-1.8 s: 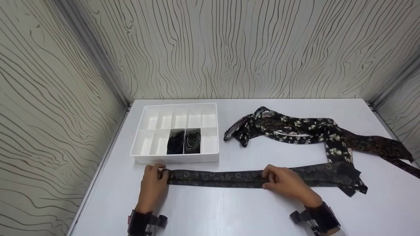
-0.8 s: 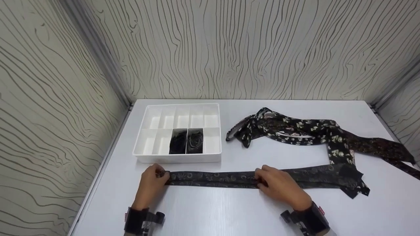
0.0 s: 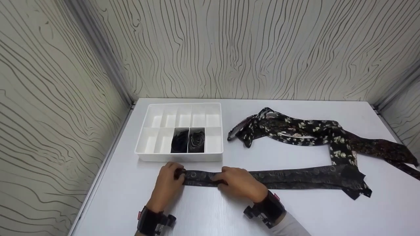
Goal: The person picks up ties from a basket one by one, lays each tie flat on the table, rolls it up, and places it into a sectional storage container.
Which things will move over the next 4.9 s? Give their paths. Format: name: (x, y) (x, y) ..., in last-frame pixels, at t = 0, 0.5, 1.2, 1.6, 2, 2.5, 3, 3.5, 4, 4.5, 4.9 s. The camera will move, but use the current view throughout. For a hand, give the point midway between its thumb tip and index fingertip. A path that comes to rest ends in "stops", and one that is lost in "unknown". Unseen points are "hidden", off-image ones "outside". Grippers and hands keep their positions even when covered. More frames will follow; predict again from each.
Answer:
left hand: (189, 178) (189, 185) (193, 187) (197, 188) (198, 186) (202, 189) (206, 188) (210, 189) (214, 191) (212, 187) (209, 185)
right hand: (219, 187) (198, 190) (197, 188) (200, 188) (200, 188) (203, 189) (208, 187) (212, 188) (214, 190) (216, 188) (220, 190)

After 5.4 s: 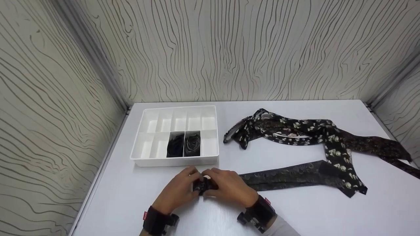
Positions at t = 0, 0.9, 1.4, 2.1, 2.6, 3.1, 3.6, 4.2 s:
dark gray patterned tie: (272, 179) (269, 179) (267, 180) (264, 179) (262, 179) (259, 178) stops
left hand: (207, 192) (216, 195) (219, 194) (222, 194) stops
right hand: (210, 191) (216, 195) (220, 193) (224, 194) stops

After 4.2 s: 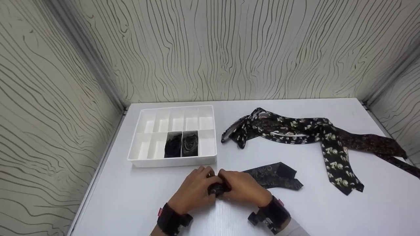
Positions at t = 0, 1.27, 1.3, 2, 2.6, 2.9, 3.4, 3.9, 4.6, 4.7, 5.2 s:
dark gray patterned tie: (253, 176) (222, 187) (222, 188) (223, 187) (225, 188) (225, 187) (228, 181) (233, 182) stops
left hand: (223, 194) (225, 194) (226, 194) (228, 194) (229, 193) (230, 192) (229, 192) (225, 187) (226, 188) (227, 188) (232, 190)
right hand: (224, 195) (225, 196) (226, 195) (229, 195) (230, 196) (230, 195) (238, 186) (255, 180) (253, 182) (246, 182) (236, 188)

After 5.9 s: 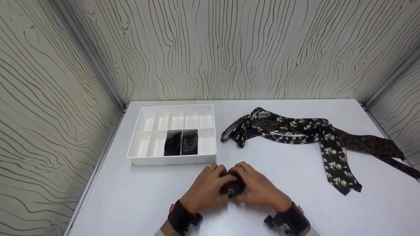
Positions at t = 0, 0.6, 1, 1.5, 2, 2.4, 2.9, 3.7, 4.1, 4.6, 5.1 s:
dark gray patterned tie: (232, 185) (232, 182) (233, 178) (229, 178) (226, 176) (227, 175) (208, 142) (208, 136) (208, 137) (208, 138) (209, 140)
left hand: (237, 191) (233, 178) (232, 172) (233, 175) (232, 181) (233, 182) (216, 149) (212, 143) (214, 142) (214, 147) (213, 146)
right hand: (239, 190) (240, 187) (241, 180) (235, 184) (234, 184) (234, 181) (223, 154) (220, 150) (221, 151) (219, 151) (241, 146)

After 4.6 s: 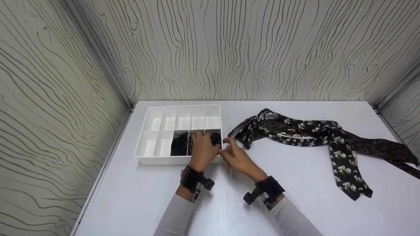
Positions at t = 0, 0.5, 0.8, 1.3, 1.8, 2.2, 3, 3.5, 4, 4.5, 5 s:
black tie with white flowers: (306, 131) (306, 131) (307, 131) (304, 142) (283, 146) (279, 154) (257, 168) (256, 176) (254, 177) stops
left hand: (220, 147) (219, 147) (230, 160) (244, 168) (224, 174) (200, 174) (175, 168) (161, 171) (158, 171) (156, 175) (158, 177)
right hand: (225, 152) (247, 147) (256, 151) (241, 168) (286, 160) (328, 165) (334, 166) (332, 178) (339, 181) (345, 178) (342, 172)

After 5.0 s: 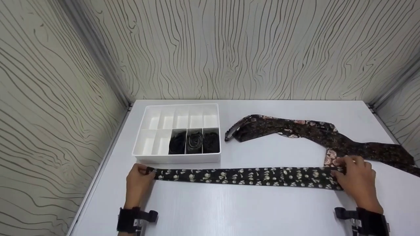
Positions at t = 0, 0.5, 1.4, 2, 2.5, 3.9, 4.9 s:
black tie with white flowers: (249, 176) (257, 177) (262, 177) (273, 175) (272, 177) (276, 177) (277, 177)
left hand: (155, 176) (166, 174) (180, 172) (193, 175) (193, 180) (201, 185) (206, 187)
right hand: (338, 171) (280, 182) (277, 182) (240, 183) (208, 184) (206, 184) (210, 186)

